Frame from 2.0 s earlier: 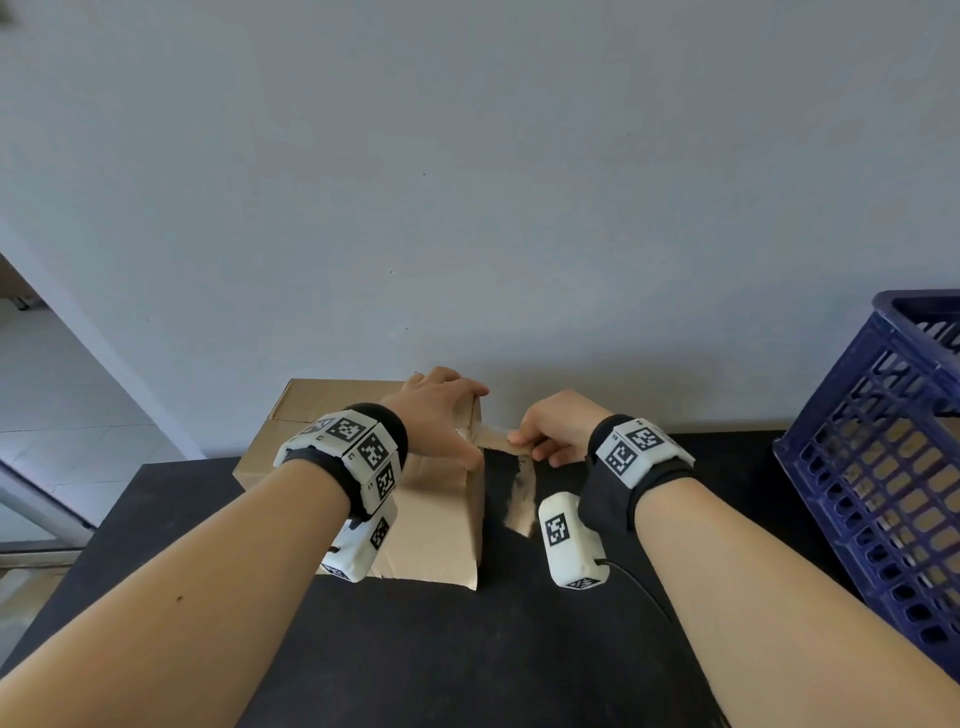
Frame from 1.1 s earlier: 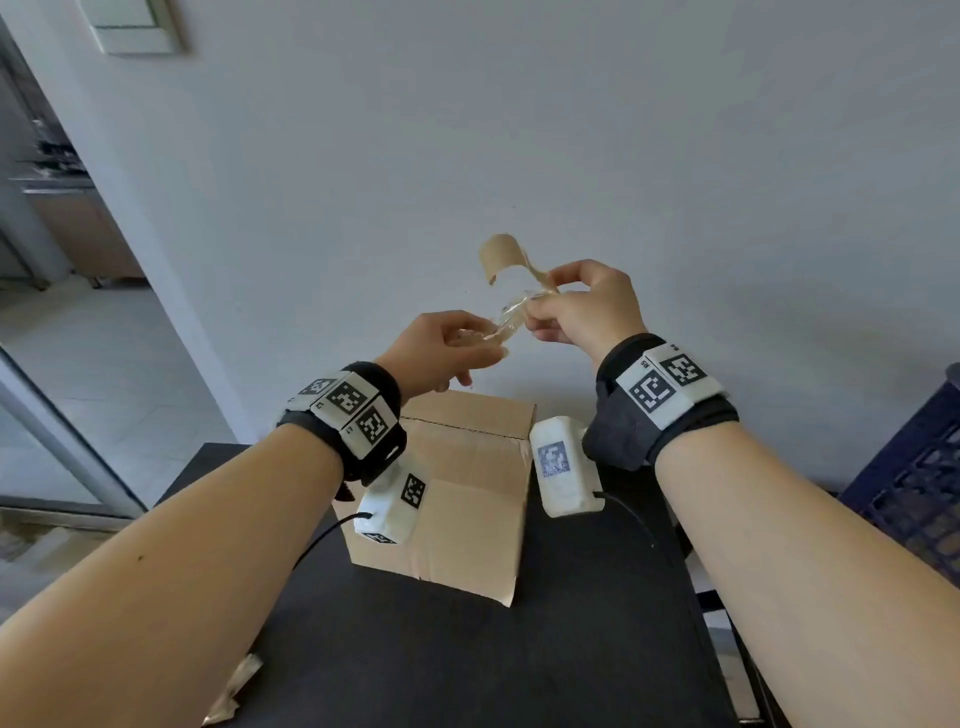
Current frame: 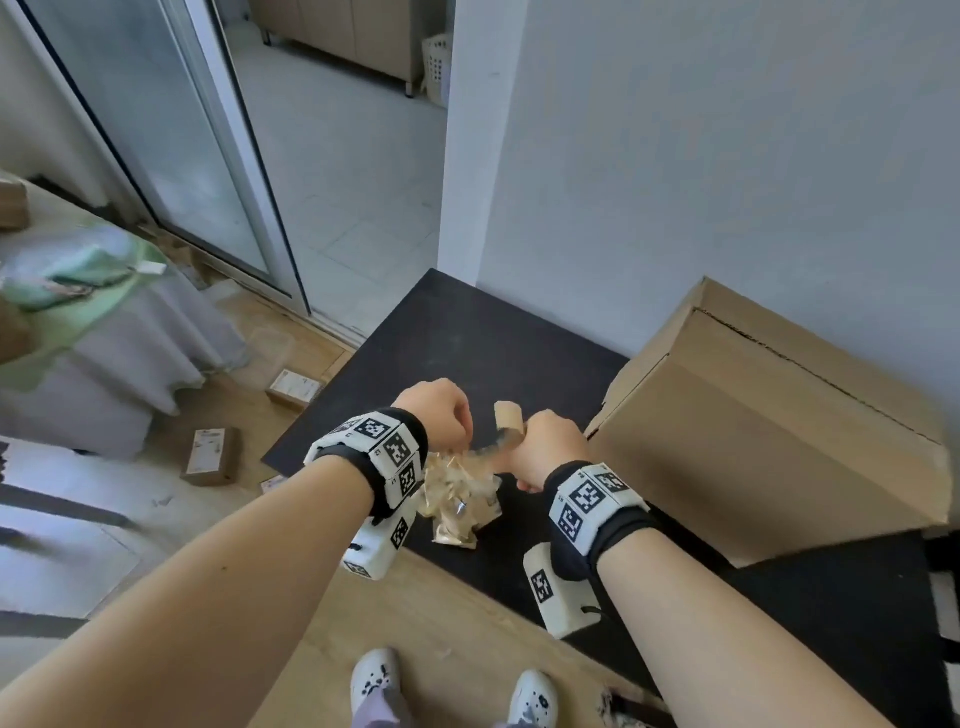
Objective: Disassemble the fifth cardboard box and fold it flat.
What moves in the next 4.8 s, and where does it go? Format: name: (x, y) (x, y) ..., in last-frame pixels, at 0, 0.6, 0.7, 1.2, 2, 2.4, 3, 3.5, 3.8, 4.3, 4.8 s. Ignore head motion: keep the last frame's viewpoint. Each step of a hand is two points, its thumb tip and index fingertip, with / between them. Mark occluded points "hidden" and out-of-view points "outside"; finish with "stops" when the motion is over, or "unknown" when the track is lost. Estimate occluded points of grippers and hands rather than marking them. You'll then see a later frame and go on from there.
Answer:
brown cardboard box: (773, 428) (773, 428) (773, 428) (773, 428) (769, 440) (783, 427) (774, 422) (807, 390) (826, 374) (838, 375) (863, 380)
strip of brown packing tape: (502, 432) (508, 459) stops
left hand: (463, 440)/(472, 440) (481, 437)/(460, 406) (493, 416)/(459, 391) (711, 288)/(676, 270) (770, 341)/(713, 279) (777, 326)/(706, 278) (738, 308)/(695, 286) (732, 246)/(722, 271) (737, 240)/(748, 266) (771, 248)/(769, 284) (759, 254)/(766, 274)
right hand: (491, 441)/(514, 452) (518, 397)/(538, 383) (532, 378)/(537, 371) (785, 289)/(771, 287) (890, 417)/(920, 377) outside/(936, 395) outside/(929, 382) outside/(959, 355) (896, 352)/(923, 388) (925, 412)/(939, 429) outside

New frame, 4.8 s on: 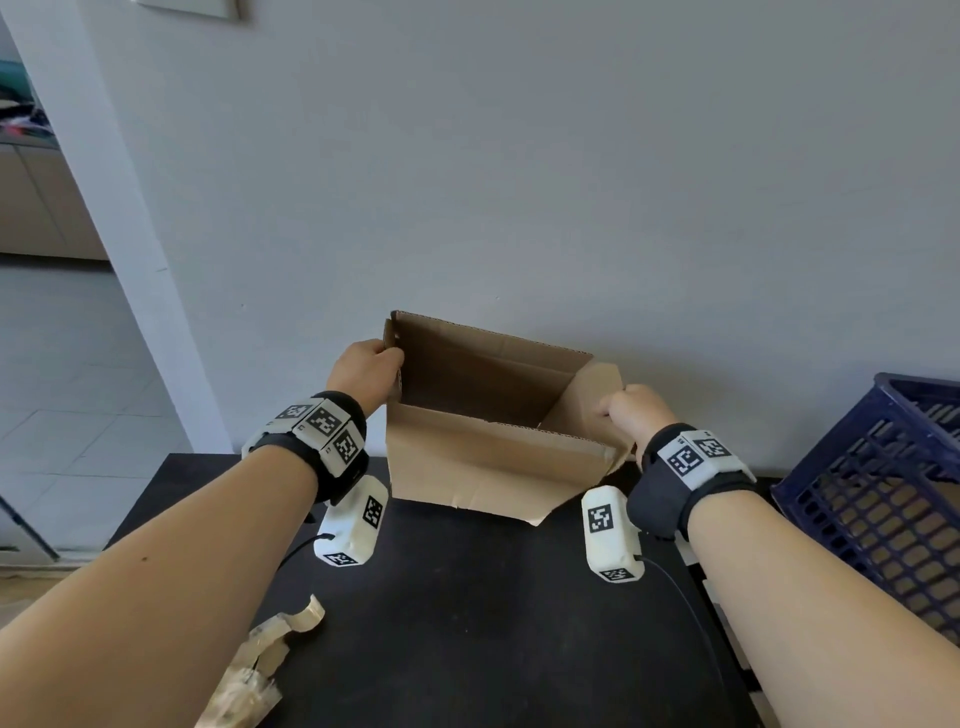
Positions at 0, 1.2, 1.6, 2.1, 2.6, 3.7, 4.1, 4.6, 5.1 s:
brown cardboard box: (498, 420) (570, 474) (515, 495) (478, 470) (498, 492) (536, 541) (535, 543) (535, 551) (560, 531)
left hand: (394, 360)/(401, 373) (472, 375)/(494, 337) (401, 415)/(429, 389) (397, 426)/(404, 414) (428, 493)/(422, 485) (475, 512)/(424, 485) (470, 517)/(421, 498) (460, 511)/(428, 517) (457, 483)/(432, 493)
right hand: (600, 412)/(598, 408) (644, 387)/(652, 408) (563, 460)/(563, 450) (561, 507)/(532, 476) (598, 539)/(555, 502) (567, 552)/(578, 503) (595, 545)/(610, 495) (631, 539)/(647, 528) (672, 526)/(679, 538)

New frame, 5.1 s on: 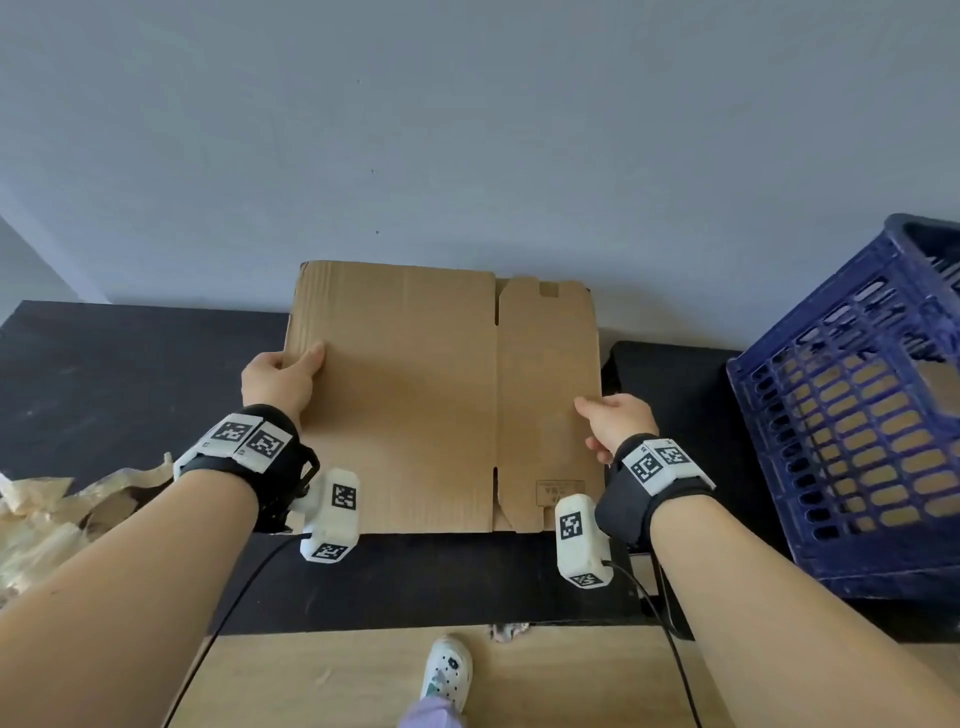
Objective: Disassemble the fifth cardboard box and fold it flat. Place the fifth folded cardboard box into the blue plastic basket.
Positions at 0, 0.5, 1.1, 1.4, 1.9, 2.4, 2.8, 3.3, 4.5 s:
brown cardboard box: (447, 398) (457, 345) outside outside outside outside outside outside (932, 476)
left hand: (318, 340)/(299, 352) (208, 271)/(191, 346) outside/(774, 255) outside outside outside outside/(898, 292) (888, 397)/(854, 393) (903, 459)/(870, 363)
right hand: (581, 397)/(587, 410) (691, 366)/(728, 365) outside outside outside outside outside outside (942, 460)/(912, 377)

